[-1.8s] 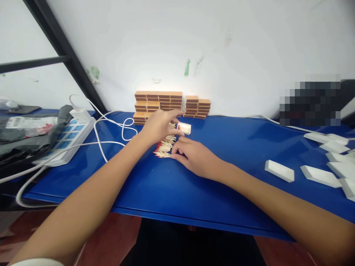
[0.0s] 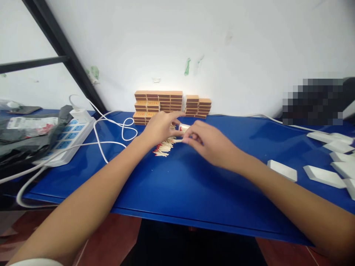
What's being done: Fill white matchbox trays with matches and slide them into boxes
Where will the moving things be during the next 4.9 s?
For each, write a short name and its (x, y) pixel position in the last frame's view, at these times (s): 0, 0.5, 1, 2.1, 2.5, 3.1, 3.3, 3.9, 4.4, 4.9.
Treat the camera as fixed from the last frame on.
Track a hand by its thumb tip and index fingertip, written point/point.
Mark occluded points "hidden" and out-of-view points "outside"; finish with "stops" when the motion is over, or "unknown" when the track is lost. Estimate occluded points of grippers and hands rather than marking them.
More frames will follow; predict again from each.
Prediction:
small bunch of red-tipped matches: (177, 140) (186, 129) hidden hidden hidden hidden hidden hidden hidden hidden
small bunch of red-tipped matches: hidden hidden hidden (169, 152) (170, 154) (188, 130) (186, 127) hidden hidden hidden
red-tipped match: hidden hidden hidden hidden hidden (174, 158) (174, 158) (173, 158) (189, 128) hidden
right hand: (186, 140)/(186, 143) (187, 135)/(187, 138) (170, 154)/(171, 158) (176, 150)/(175, 152) (176, 151)/(176, 154) (195, 130)/(194, 132) (193, 130)/(192, 133) (181, 155)/(182, 159) (198, 128)/(198, 131) (187, 140)/(186, 141)

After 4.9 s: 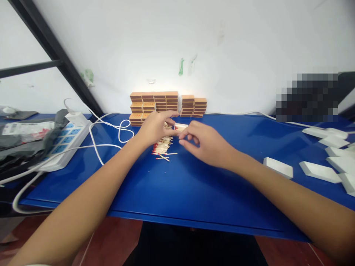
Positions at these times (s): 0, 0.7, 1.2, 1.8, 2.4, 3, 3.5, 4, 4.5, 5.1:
white matchbox tray with matches: (181, 128) (181, 129) (180, 128) (183, 130) (179, 127) (179, 128) (179, 128) (188, 135) (193, 143) (195, 147)
small bunch of red-tipped matches: (163, 158) (163, 158) (162, 168) (183, 127) hidden hidden hidden hidden hidden hidden
red-tipped match: hidden hidden hidden hidden hidden (162, 159) (162, 163) (185, 132) hidden hidden
left hand: (181, 134)/(180, 116) (180, 134)/(179, 116) (180, 135)/(179, 116) (185, 138)/(183, 117) (179, 133)/(178, 113) (180, 135)/(179, 114) (180, 135)/(179, 115) (188, 144)/(186, 121) (193, 154)/(191, 135) (195, 156)/(195, 138)
right hand: (183, 141)/(182, 142) (173, 155)/(174, 159) (166, 162)/(169, 165) (188, 128)/(189, 131) (167, 157)/(168, 160) (168, 158)/(169, 161) (167, 159)/(170, 162) (190, 131)/(192, 132) (201, 137)/(202, 140) (197, 142)/(195, 144)

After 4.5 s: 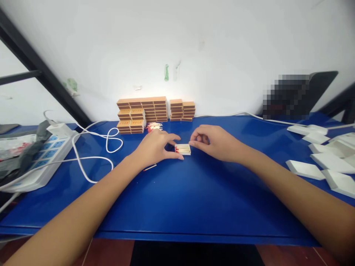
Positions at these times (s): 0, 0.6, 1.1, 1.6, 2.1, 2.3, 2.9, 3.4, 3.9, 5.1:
white matchbox tray with matches: (183, 149) (185, 153) (185, 152) (185, 153) (185, 154) (186, 153) (183, 148) (179, 148) (170, 133) (177, 132)
empty white matchbox tray: (266, 167) (266, 167) (266, 167) (266, 167) (266, 167) (266, 167) (262, 168) (234, 146) stops
orange matchbox sleeve: (189, 104) (189, 104) (189, 104) (189, 104) (189, 104) (189, 104) (189, 104) (189, 104) (193, 100) (190, 129)
orange matchbox sleeve: (189, 109) (189, 109) (189, 109) (189, 109) (189, 109) (189, 109) (189, 109) (189, 109) (195, 107) (206, 120)
left hand: (183, 160)/(181, 141) (185, 163)/(185, 144) (185, 163)/(186, 145) (186, 163)/(186, 144) (185, 163)/(187, 141) (185, 164)/(186, 141) (183, 157)/(184, 136) (180, 155)/(181, 136) (171, 139)/(168, 123) (181, 140)/(173, 126)
right hand: (190, 143)/(192, 145) (186, 148)/(184, 150) (185, 150)/(185, 149) (185, 150)/(186, 151) (187, 149)/(186, 152) (187, 149)/(187, 150) (255, 171)/(259, 158) (211, 137)/(215, 132) (195, 99)/(199, 106) (192, 123)/(195, 132)

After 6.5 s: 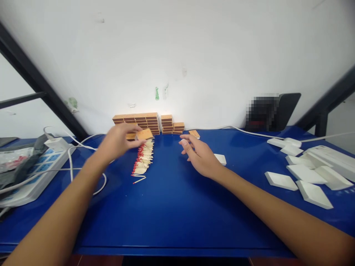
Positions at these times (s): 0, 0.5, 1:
orange matchbox sleeve: (144, 135) (129, 133) (131, 135)
left hand: (145, 142)/(142, 133) (131, 135)/(128, 131) (143, 134)/(139, 127)
right hand: (181, 140)/(178, 137) (183, 138)/(181, 141) (216, 143)/(224, 143)

